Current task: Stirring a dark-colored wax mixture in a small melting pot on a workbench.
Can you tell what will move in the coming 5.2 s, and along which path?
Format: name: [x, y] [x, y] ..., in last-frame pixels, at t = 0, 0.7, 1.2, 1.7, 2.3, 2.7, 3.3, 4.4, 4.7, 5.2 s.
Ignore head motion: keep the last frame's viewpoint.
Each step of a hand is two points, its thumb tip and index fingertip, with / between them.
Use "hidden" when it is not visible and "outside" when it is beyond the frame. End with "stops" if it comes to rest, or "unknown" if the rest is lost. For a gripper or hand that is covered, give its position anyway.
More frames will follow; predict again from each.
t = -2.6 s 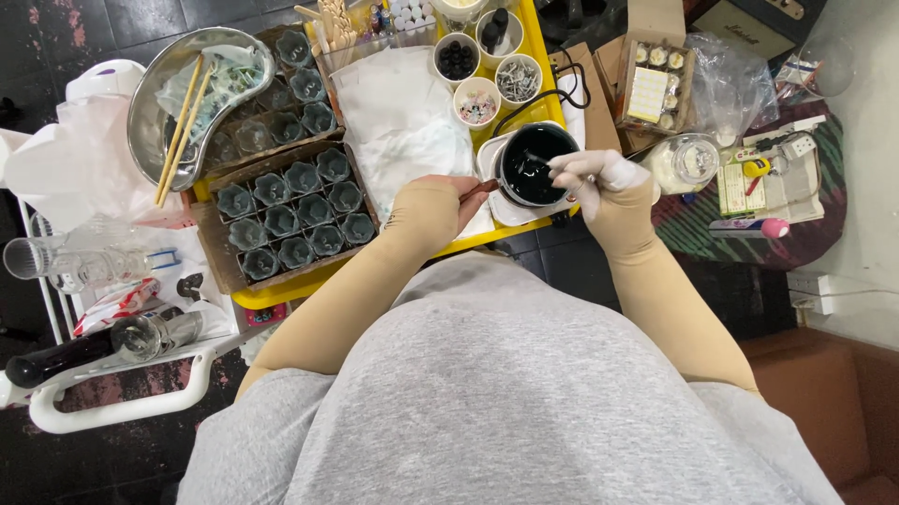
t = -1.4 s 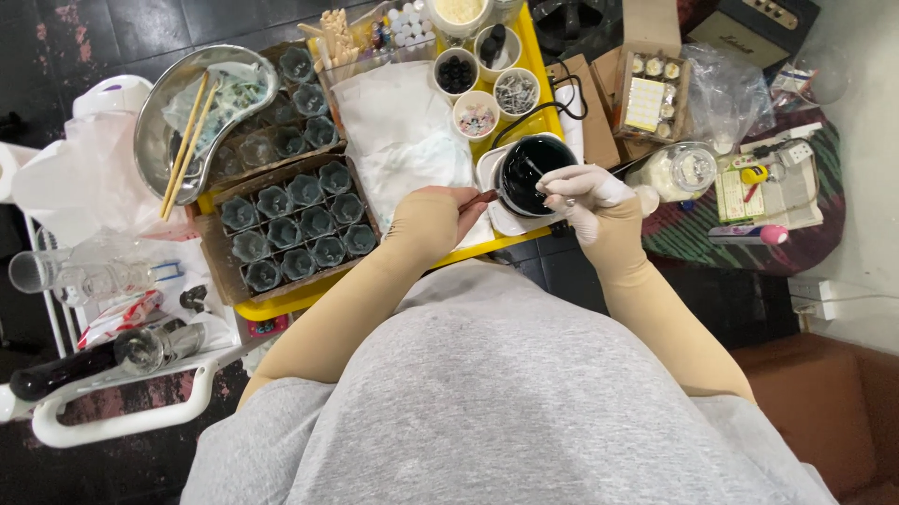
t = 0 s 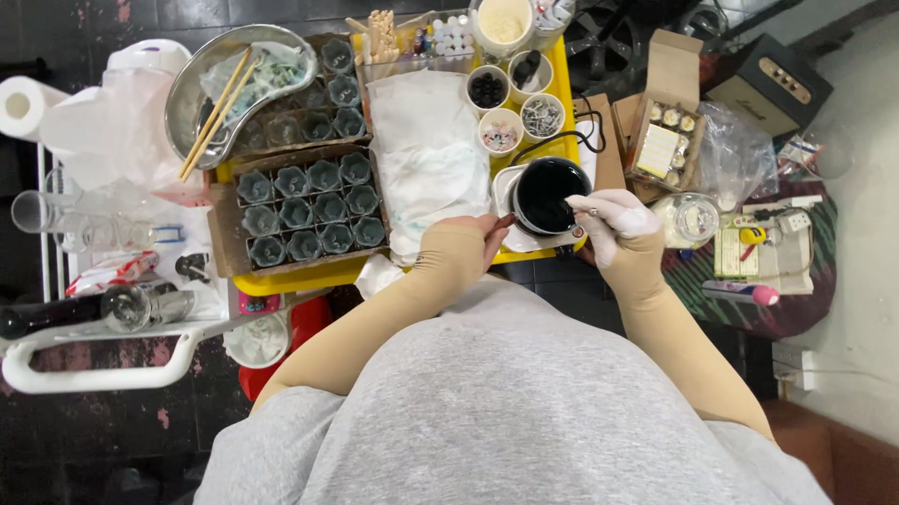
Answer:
thin metal stirring spoon: [579, 210] [592, 218] [586, 203] [563, 218] [530, 220] [541, 228] [555, 223] [563, 219] [529, 213] [547, 224]
left hand: [506, 230]/[490, 236] [507, 232]/[494, 235] [499, 228]/[487, 232] [485, 223]/[475, 222] [473, 221]/[470, 217] [465, 222]/[455, 220] [469, 221]/[457, 221] [474, 218]/[462, 219] stops
right hand: [580, 215]/[573, 203] [592, 217]/[588, 211] [591, 217]/[586, 204] [564, 223]/[560, 211] [542, 233]/[539, 219] [541, 230]/[540, 213] [553, 229]/[550, 207] [560, 228]/[559, 203] [534, 231]/[531, 208] [544, 231]/[543, 209]

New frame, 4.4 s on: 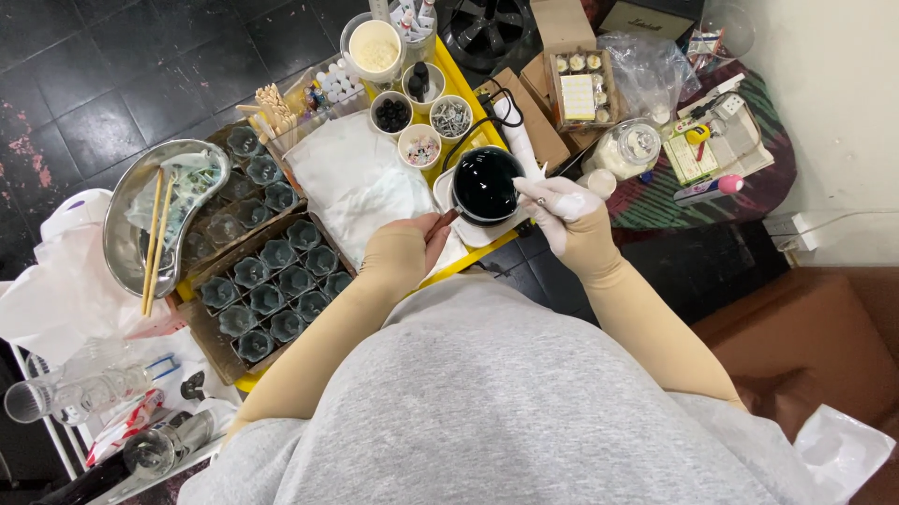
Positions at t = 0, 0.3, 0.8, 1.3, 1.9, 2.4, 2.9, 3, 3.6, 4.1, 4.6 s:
thin metal stirring spoon: [525, 198] [493, 205] [514, 209] [518, 207] [549, 170] [535, 185] [551, 167] [549, 172] [540, 175] [551, 177] [551, 179]
right hand: [527, 207]/[515, 185] [505, 219]/[493, 200] [514, 215]/[503, 197] [518, 210]/[506, 194] [583, 171]/[574, 160] [586, 170]/[577, 160] [589, 167]/[578, 158] [576, 169]/[565, 160] [601, 159]/[593, 148] [583, 166]/[574, 156] [578, 167]/[568, 157]

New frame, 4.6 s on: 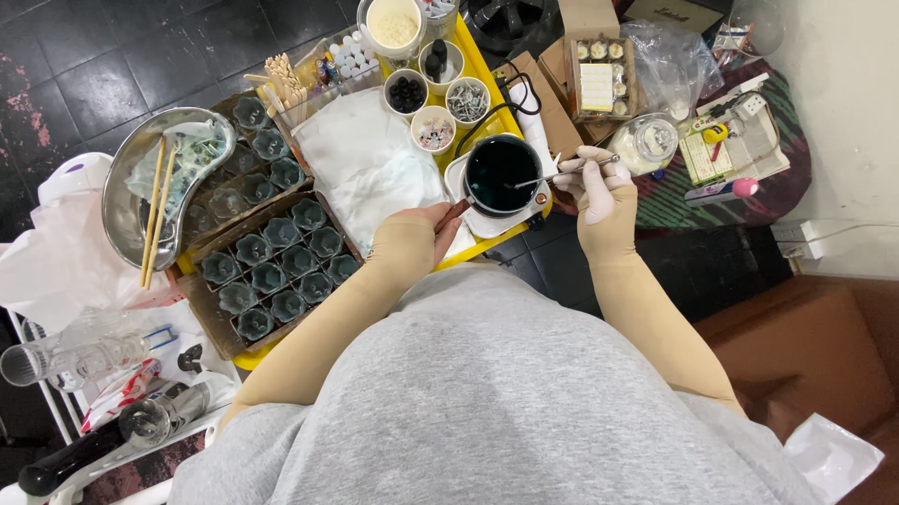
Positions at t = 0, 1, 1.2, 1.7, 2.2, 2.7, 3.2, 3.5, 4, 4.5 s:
thin metal stirring spoon: [565, 173] [558, 173] [563, 167] [552, 170] [566, 178] [544, 192] [535, 197] [549, 202] [514, 199] [543, 154]
right hand: [593, 162]/[583, 151] [608, 156]/[599, 146] [621, 158]/[613, 146] [579, 169]/[569, 162] [598, 171]/[587, 162] [554, 193]/[544, 186] [558, 198]/[545, 189] [579, 215]/[572, 203] [534, 195]/[520, 187] [551, 151]/[539, 144]

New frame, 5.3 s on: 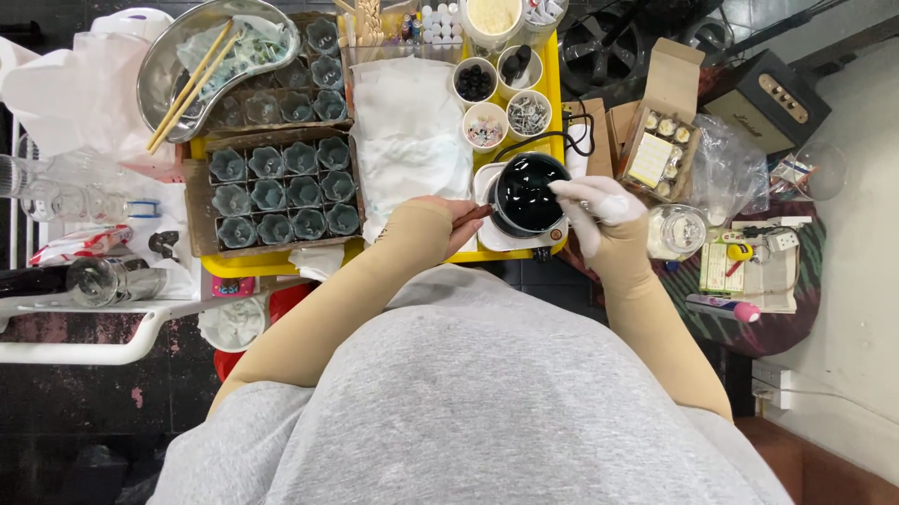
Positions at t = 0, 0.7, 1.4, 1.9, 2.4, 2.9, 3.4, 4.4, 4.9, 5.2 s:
thin metal stirring spoon: [565, 199] [559, 200] [542, 205] [559, 198] [558, 200] [558, 199] [547, 217] [547, 217] [568, 204] [554, 201]
right hand: [562, 200]/[556, 190] [558, 200]/[552, 178] [549, 212]/[539, 199] [559, 203]/[551, 187] [560, 205]/[550, 191] [559, 203]/[550, 188] [541, 217]/[531, 207] [543, 222]/[532, 207] [571, 201]/[561, 188] [556, 203]/[547, 194]

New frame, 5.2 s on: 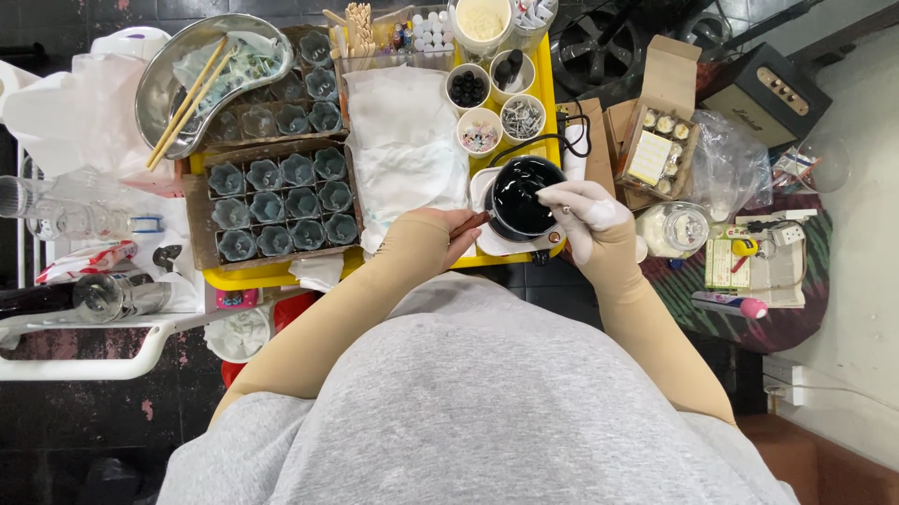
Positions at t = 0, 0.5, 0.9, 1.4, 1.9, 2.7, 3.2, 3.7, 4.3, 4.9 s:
thin metal stirring spoon: [552, 205] [545, 206] [549, 205] [559, 205] [561, 201] [570, 192] [559, 192] [580, 213] [569, 211] [572, 207]
left hand: [478, 232]/[472, 228] [479, 232]/[474, 228] [479, 233]/[474, 229] [480, 233]/[475, 230] [481, 233]/[477, 229] [480, 231]/[473, 229] [473, 230]/[470, 227] [463, 222]/[458, 220] [456, 222]/[447, 221] [456, 222]/[448, 220]
right hand: [554, 207]/[545, 198] [550, 211]/[540, 201] [561, 209]/[550, 203] [566, 205]/[556, 195] [564, 211]/[552, 202] [573, 198]/[562, 191] [571, 209]/[561, 203] [605, 211]/[605, 197] [584, 211]/[581, 205] [586, 204]/[584, 198]

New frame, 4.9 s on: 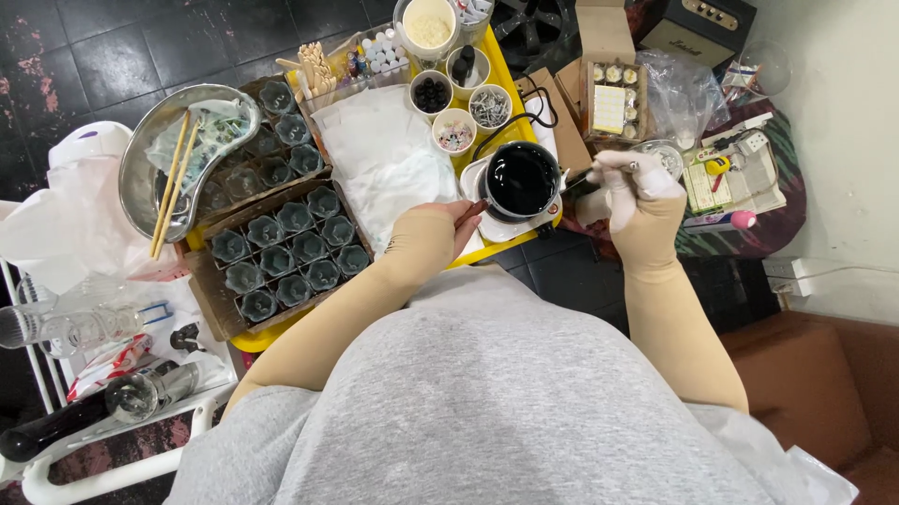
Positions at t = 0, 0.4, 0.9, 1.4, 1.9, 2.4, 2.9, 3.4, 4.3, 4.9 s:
thin metal stirring spoon: [590, 173] [545, 195] [535, 143] [537, 188] [564, 175] [560, 177] [554, 166] [563, 161] [564, 179] [557, 179]
right hand: [603, 166]/[599, 161] [549, 188]/[546, 184] [544, 131]/[539, 125] [552, 182]/[541, 173] [564, 177]/[555, 168] [559, 177]/[549, 167] [561, 172]/[551, 161] [579, 162]/[570, 148] [561, 179]/[559, 173] [560, 176]/[551, 165]

